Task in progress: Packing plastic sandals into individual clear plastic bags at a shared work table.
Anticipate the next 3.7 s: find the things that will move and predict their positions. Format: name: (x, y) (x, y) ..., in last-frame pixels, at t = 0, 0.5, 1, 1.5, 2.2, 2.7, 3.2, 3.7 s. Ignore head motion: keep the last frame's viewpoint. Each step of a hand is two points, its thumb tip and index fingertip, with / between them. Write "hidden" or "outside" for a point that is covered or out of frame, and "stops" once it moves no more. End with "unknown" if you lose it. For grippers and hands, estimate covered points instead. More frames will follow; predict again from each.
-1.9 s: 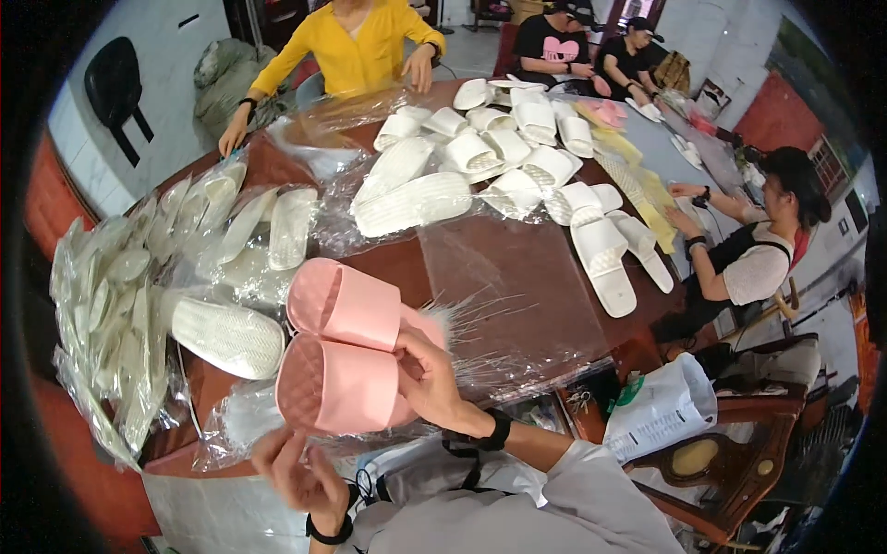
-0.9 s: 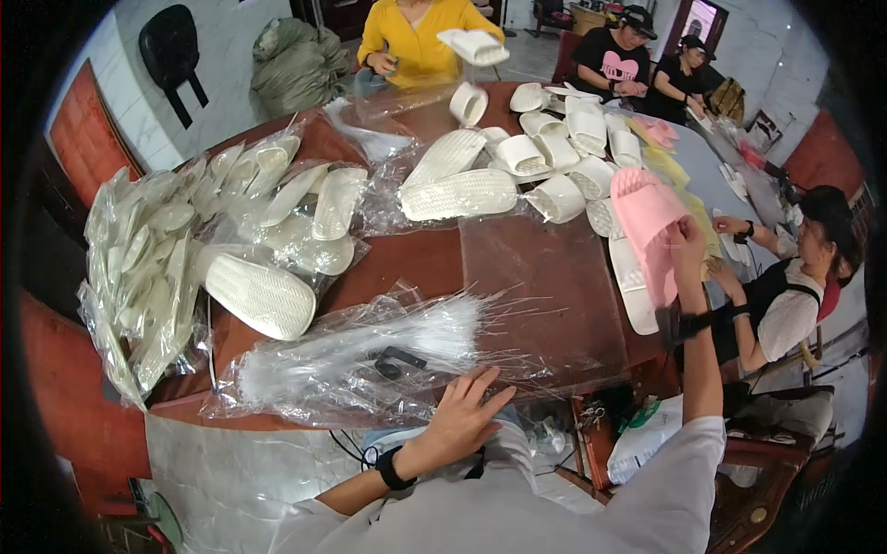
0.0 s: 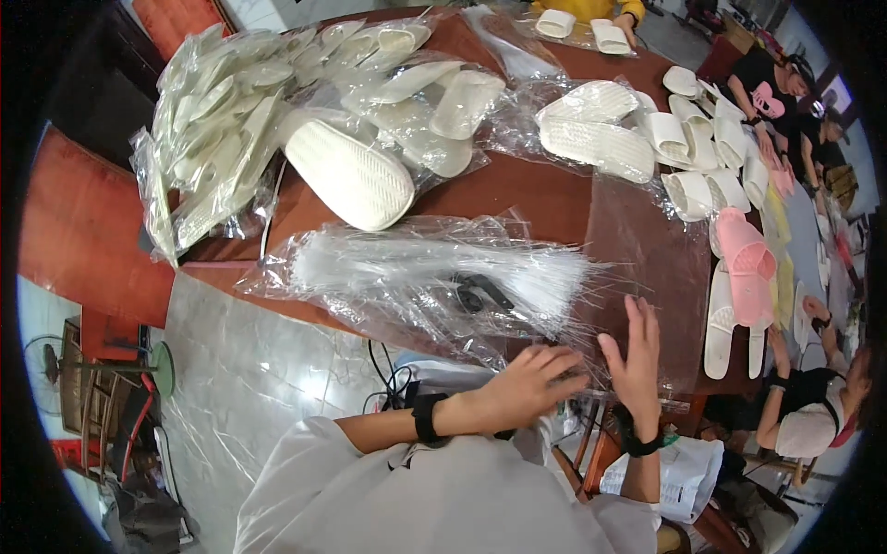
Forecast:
pair of white sandals: (371, 162) (371, 162) (371, 162) (371, 162) (372, 158) (371, 164) (371, 156) (390, 113)
clear plastic bag: (381, 155) (381, 155) (381, 155) (381, 155) (378, 150) (380, 155) (381, 149) (390, 108)
left hand: (553, 407)/(585, 376) (515, 342)/(524, 287) (475, 334)/(490, 283) (493, 345)/(507, 283) (338, 174)/(322, 163) (360, 192)/(330, 168) (417, 200)/(432, 161) (344, 85)/(373, 63)
right hand: (607, 336)/(632, 298) (583, 332)/(607, 293) (612, 327)/(631, 292) (552, 358)/(562, 329) (520, 338)/(525, 317) (522, 335)/(524, 314) (520, 339)/(523, 318) (536, 328)/(538, 305)

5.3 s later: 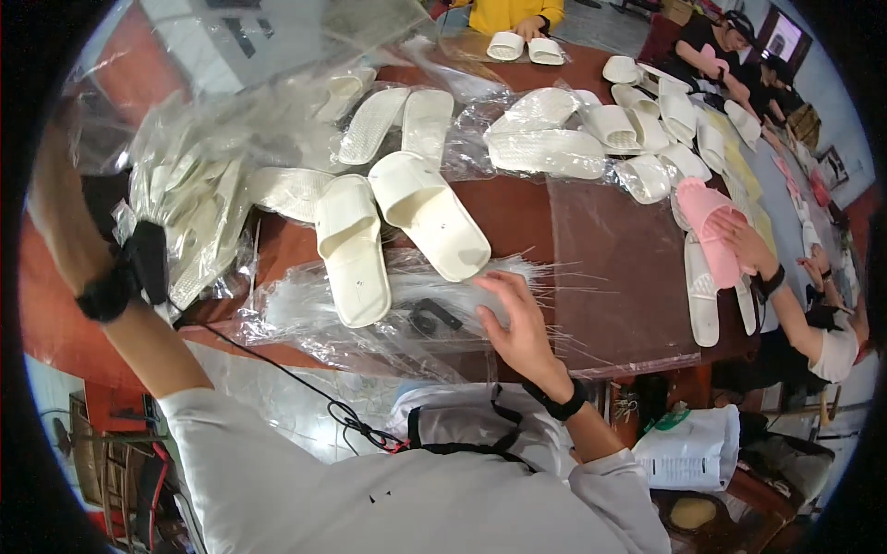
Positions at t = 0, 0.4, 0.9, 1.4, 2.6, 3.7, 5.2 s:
clear plastic bag: (243, 76) (374, 228) (481, 290) (520, 298) (569, 292) (558, 296) (620, 282)
right hand: (484, 310)/(485, 280) (571, 330)/(575, 294) (577, 337)/(567, 328) (606, 320)/(606, 324) (646, 348)/(646, 357) (652, 270)/(636, 276) (689, 279)/(697, 270)

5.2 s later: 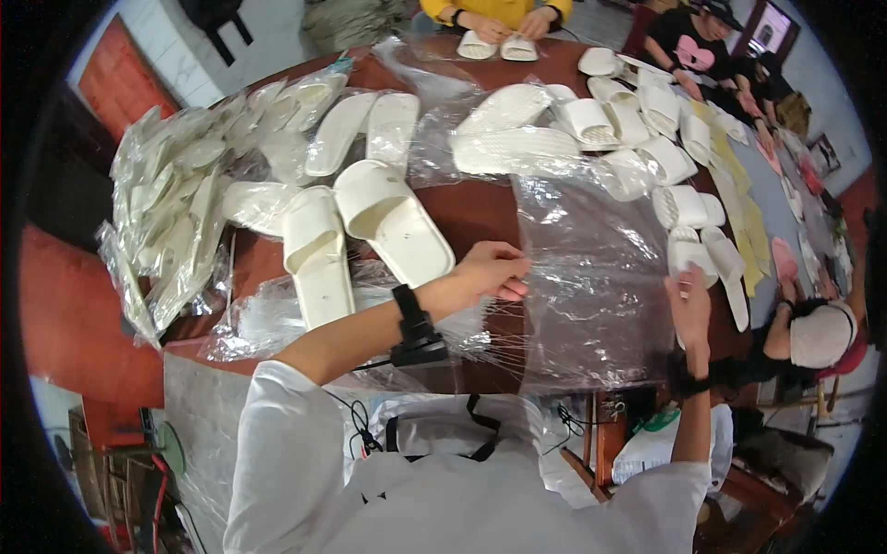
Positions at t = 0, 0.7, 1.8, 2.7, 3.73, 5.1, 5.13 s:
pair of white sandals: (356, 235) (356, 235) (360, 244) (410, 330) (414, 315) (419, 309) (421, 310)
clear plastic bag: (596, 284) (596, 277) (582, 271) stops
left hand: (529, 263)/(526, 263) (484, 275)/(485, 259) (337, 223)/(347, 212) (387, 335)/(409, 323) (404, 369)/(402, 362) (349, 335)/(337, 308) (350, 335)/(338, 308)
right hand: (671, 278)/(681, 267) (592, 328)/(609, 288) (561, 358)/(562, 335) (480, 378)/(474, 366) (427, 369)/(418, 357) (405, 329)/(421, 312) (406, 327)/(421, 311)

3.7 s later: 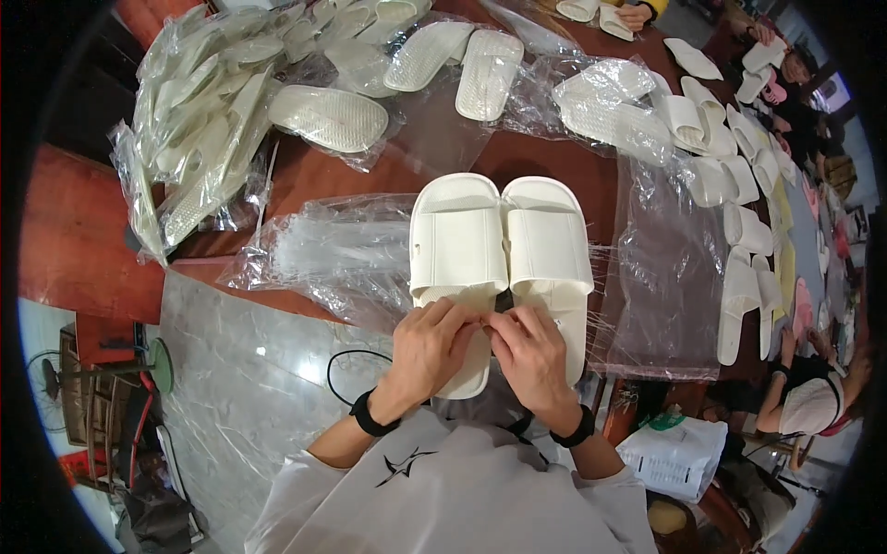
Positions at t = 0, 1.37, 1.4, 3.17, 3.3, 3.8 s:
pair of white sandals: (502, 270) (514, 266) (515, 267) (745, 267) stops
left hand: (472, 326)/(472, 319) (411, 277)/(402, 244) (411, 277)/(403, 244) (598, 368)/(619, 320) (588, 376)/(613, 327) (240, 183)/(202, 132)
right hand: (496, 330)/(492, 316) (483, 282)/(503, 267) (485, 281)/(503, 266) (659, 313)/(671, 285) (621, 311)/(630, 280) (600, 305)/(609, 284)

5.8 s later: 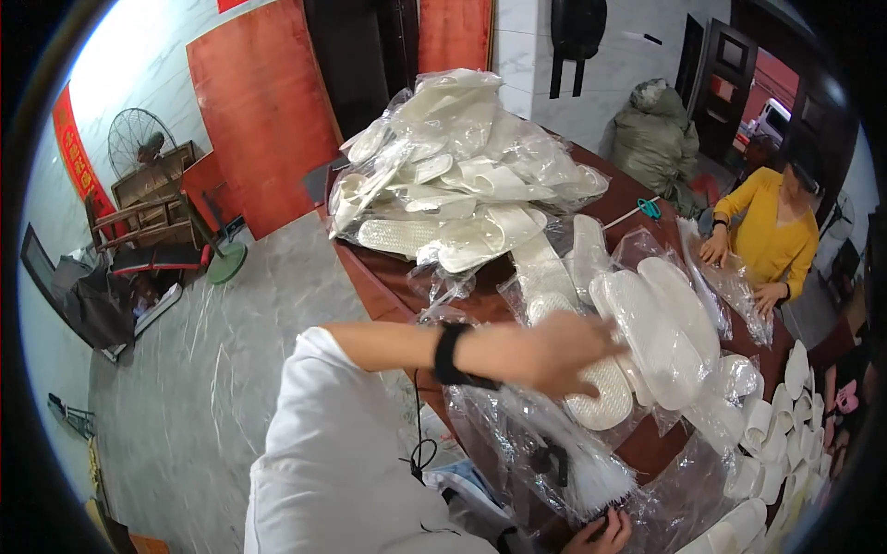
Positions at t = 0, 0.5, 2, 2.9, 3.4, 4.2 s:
bagged pair of white sandals: (360, 191) (372, 190) (642, 329) (654, 342) stops
pair of white sandals: hidden hidden (424, 244) (434, 256) (488, 245) (696, 330)
clear plastic bag: hidden hidden (412, 248) (424, 255) (483, 244) (701, 340)
left hand: (586, 398)/(623, 346) (388, 201)/(377, 168) (630, 391)/(665, 370) (433, 314)/(460, 263) (472, 223)/(476, 218) (747, 250)/(730, 259)
right hand: (606, 516)/(615, 508) (610, 517)/(617, 511) (602, 519)/(619, 505) (604, 532)/(616, 521) (601, 526)/(611, 515) (602, 533)/(612, 523)

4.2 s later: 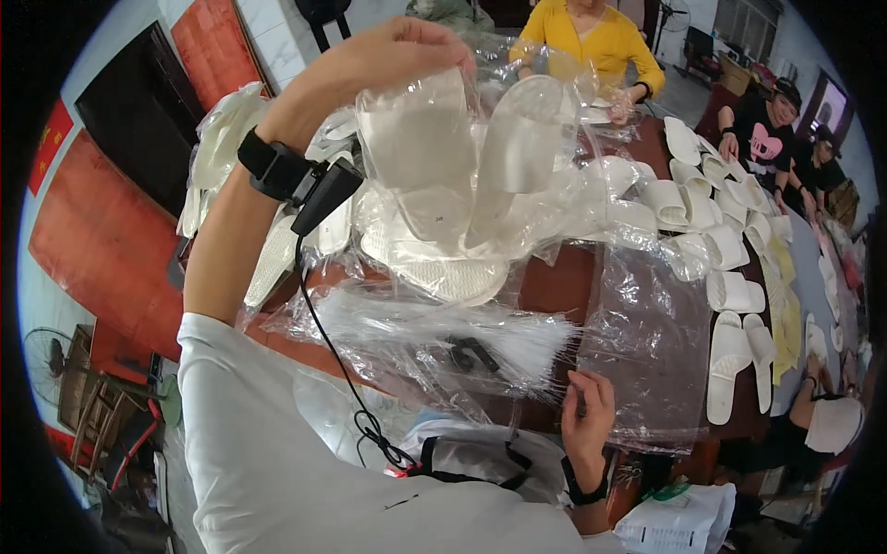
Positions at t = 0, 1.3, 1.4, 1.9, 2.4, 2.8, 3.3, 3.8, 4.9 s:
pair of white sandals: (468, 155) (502, 247) (501, 249) (496, 246) (484, 255) (486, 251) (521, 270) (522, 282) (522, 282)
clear plastic bag: (468, 159) (502, 260) (498, 262) (492, 234) (488, 209) (437, 191) (275, 183) (447, 359) (530, 381)
left hand: (465, 57)/(465, 77) (531, 150)/(513, 153) (542, 160)/(530, 156) (481, 82)/(493, 103) (485, 94)/(504, 118) (387, 4)/(420, 22) (178, 155)/(202, 130) (348, 177)/(370, 176) (535, 319)/(527, 311)
right hand: (577, 389)/(576, 374) (508, 341)/(556, 302) (504, 335)/(553, 297) (529, 336)/(565, 310) (492, 324)/(527, 295) (501, 319)/(537, 284) (502, 320)/(536, 287) (584, 387)/(579, 371) (626, 344)/(623, 330)

